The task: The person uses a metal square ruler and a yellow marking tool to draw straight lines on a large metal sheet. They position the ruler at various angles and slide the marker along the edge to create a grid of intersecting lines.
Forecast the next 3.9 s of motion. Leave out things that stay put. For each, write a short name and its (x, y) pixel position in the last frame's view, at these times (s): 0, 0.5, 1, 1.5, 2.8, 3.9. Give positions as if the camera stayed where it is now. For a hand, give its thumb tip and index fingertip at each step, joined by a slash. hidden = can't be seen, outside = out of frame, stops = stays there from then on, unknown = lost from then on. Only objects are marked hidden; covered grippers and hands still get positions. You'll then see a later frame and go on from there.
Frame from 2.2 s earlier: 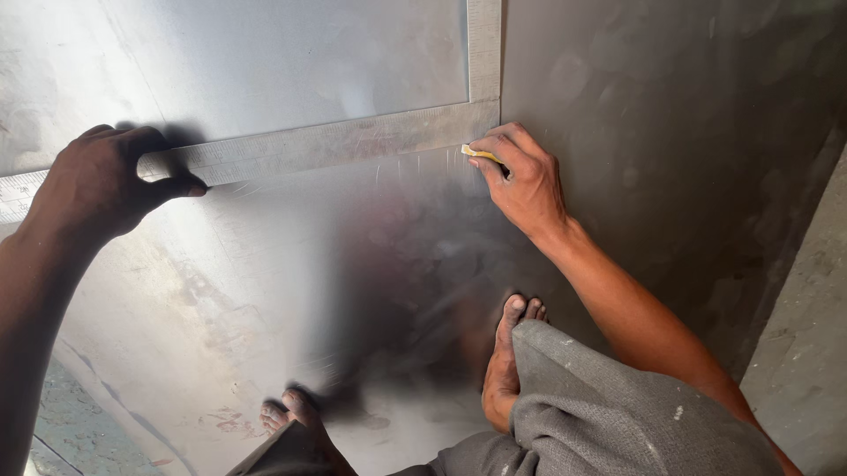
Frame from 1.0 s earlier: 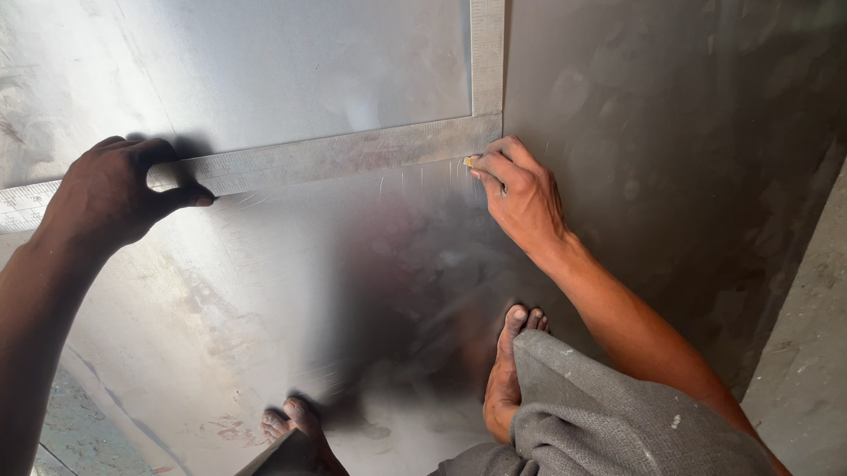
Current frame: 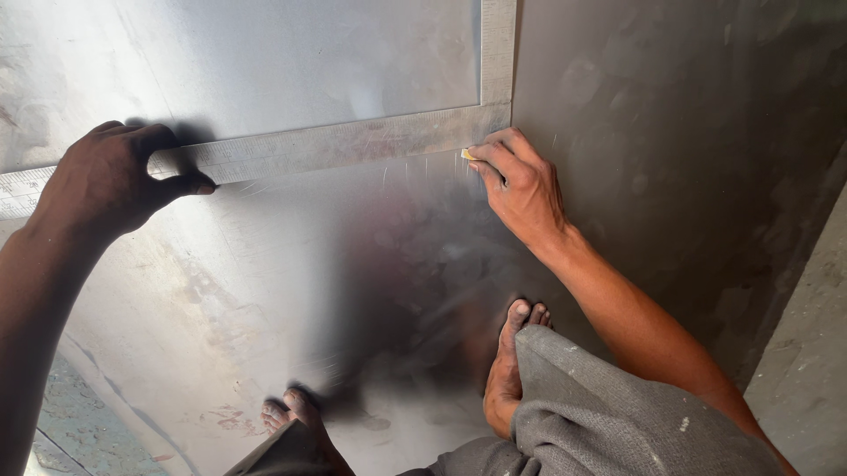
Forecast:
small yellow marking tool: (470, 155) (468, 154) (480, 174) (465, 150) (456, 156) hidden
right hand: (472, 164)/(473, 153) (473, 163)/(472, 153) (472, 188)/(471, 172) (477, 158)/(474, 154) (461, 164)/(461, 155) (479, 211)/(474, 213)

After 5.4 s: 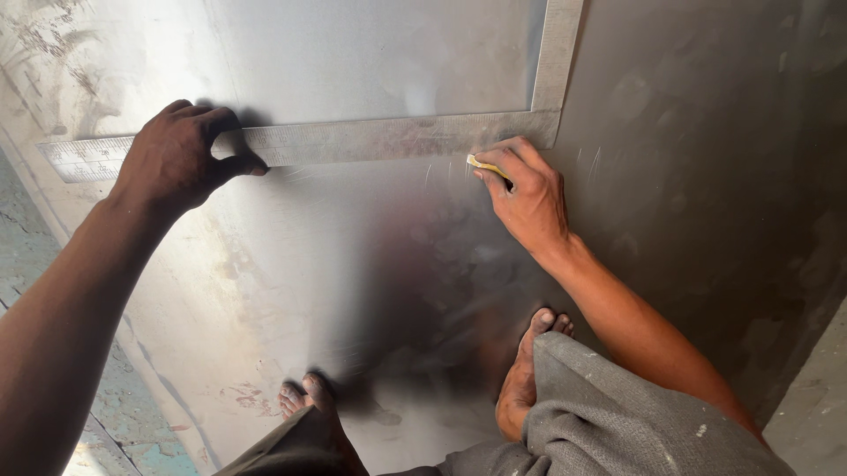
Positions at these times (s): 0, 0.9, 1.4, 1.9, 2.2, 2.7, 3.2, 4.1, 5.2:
small yellow marking tool: (484, 165) (478, 176) (474, 162) (472, 172) (466, 161) (458, 231) (460, 158) (437, 160) (441, 157)
right hand: (478, 168)/(479, 154) (472, 189)/(473, 176) (475, 168)/(474, 157) (463, 187)/(463, 174) (462, 169)/(463, 156) (464, 225)/(458, 220) (468, 168)/(466, 160) (445, 172)/(443, 161) (450, 167)/(449, 159)

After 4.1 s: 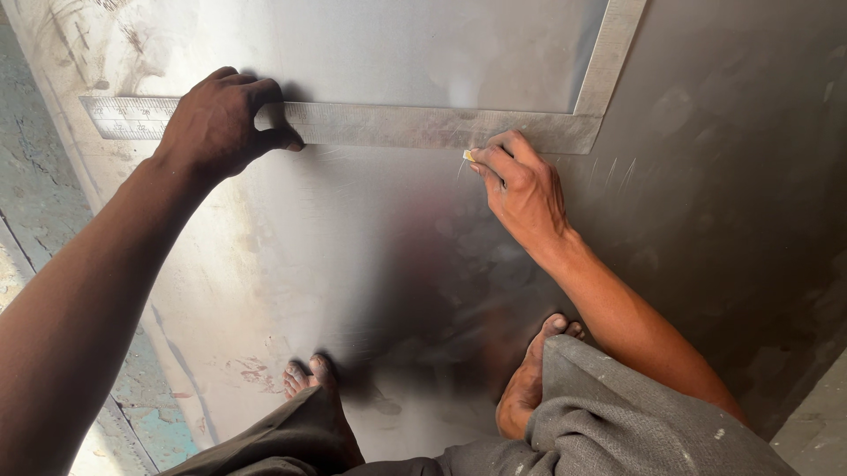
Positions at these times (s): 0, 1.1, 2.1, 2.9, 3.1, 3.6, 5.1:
L-shaped metal square ruler: (425, 127) (430, 123) (459, 83) (464, 87) (469, 84) (462, 82) (460, 111)
small yellow marking tool: (470, 156) (474, 154) hidden hidden hidden hidden (276, 128)
left hand: (298, 142)/(277, 122) (300, 139)/(280, 108) (232, 74)/(215, 18) (174, 63)/(166, 12) (174, 58)/(165, 16) (169, 62)/(152, 15) (213, 124)/(202, 80)
right hand: (476, 168)/(476, 157) (481, 164)/(482, 156) (549, 123)/(556, 119) (548, 130)/(547, 128) (549, 129)/(549, 128) (545, 128)/(544, 127) (280, 139)/(274, 122)

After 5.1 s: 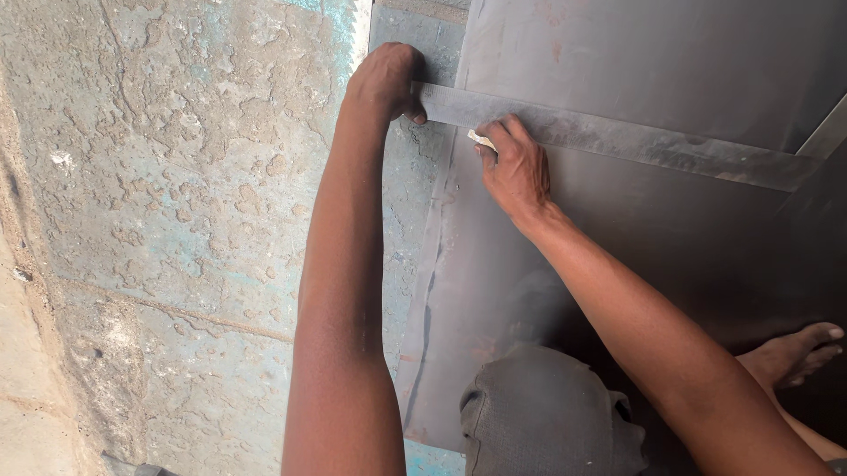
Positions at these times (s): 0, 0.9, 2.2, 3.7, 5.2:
L-shaped metal square ruler: (655, 147) (647, 152) (649, 141) (654, 120) outside
small yellow marking tool: (480, 139) (486, 151) (465, 137) (482, 226) outside
left hand: (414, 124)/(416, 86) (415, 132)/(415, 96) (413, 124)/(410, 86) (415, 103)/(414, 72) (768, 254)/(767, 217)
right hand: (480, 149)/(480, 134) (482, 160)/(483, 149) (465, 142)/(466, 133) (481, 238)/(480, 235) outside

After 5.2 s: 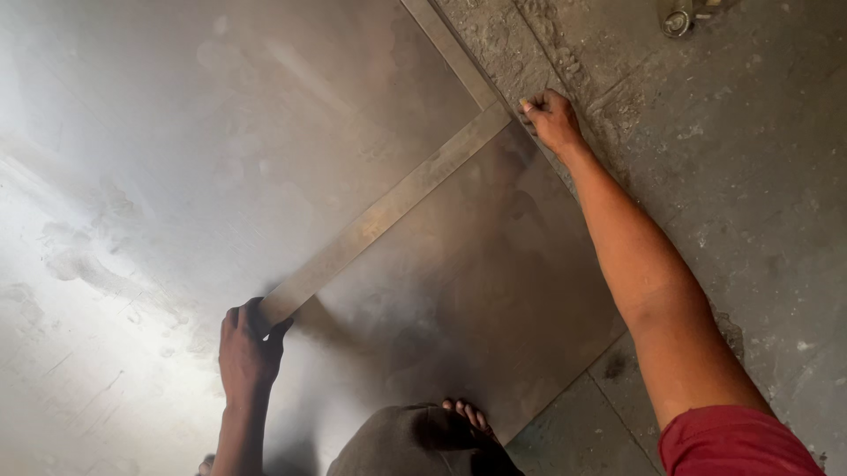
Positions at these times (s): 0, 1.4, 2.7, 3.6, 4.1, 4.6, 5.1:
L-shaped metal square ruler: (413, 188) (434, 184) (428, 200) (427, 197) (438, 195) stops
small yellow marking tool: (528, 103) (551, 113) (340, 263) (337, 261) (348, 270) (349, 261) (373, 315)
left hand: (286, 321)/(259, 300) (286, 286)/(262, 269) (291, 285)/(268, 261) (291, 286)/(268, 263) (293, 283)/(271, 259) stops
right hand: (524, 106)/(528, 111) (553, 124)/(556, 119) (348, 261)/(347, 261) (343, 265)/(344, 263) (348, 277)/(345, 267) (349, 265)/(345, 260) (375, 321)/(372, 313)

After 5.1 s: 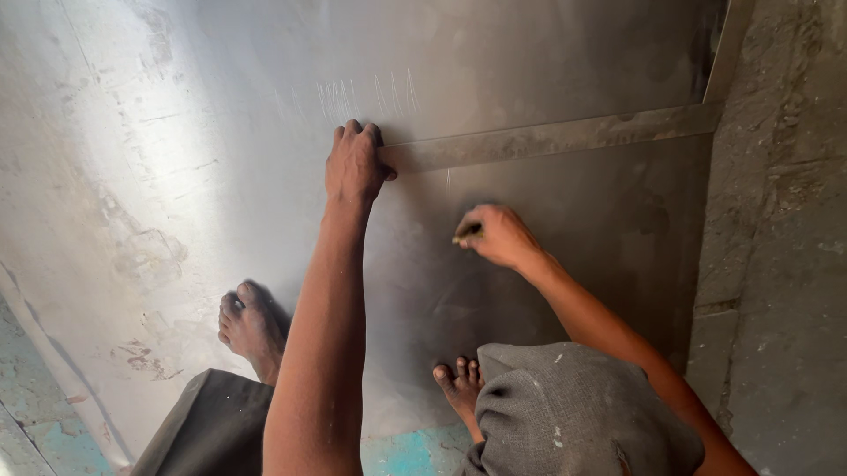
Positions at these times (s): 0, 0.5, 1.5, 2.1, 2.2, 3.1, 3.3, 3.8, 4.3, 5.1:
L-shaped metal square ruler: (574, 135) (574, 133) (391, 151) (394, 151) (395, 156) (398, 154) stops
small yellow marking tool: (461, 238) (528, 158) hidden (457, 169) (450, 170) (454, 191) (452, 170) (445, 176) (440, 169) (446, 173)
left hand: (390, 182)/(379, 149) (389, 182)/(376, 150) (273, 189)/(246, 163) (278, 190)/(252, 163) (280, 193)/(253, 167) (285, 194)/(257, 166) stops
right hand: (462, 244)/(459, 235) (526, 160)/(527, 152) (490, 162)/(491, 161) (454, 178)/(454, 165) (445, 175)/(446, 163) (449, 200)/(447, 191) (445, 173)/(449, 164) (447, 185)/(455, 181) (435, 173)/(436, 164) (440, 182)/(443, 173)

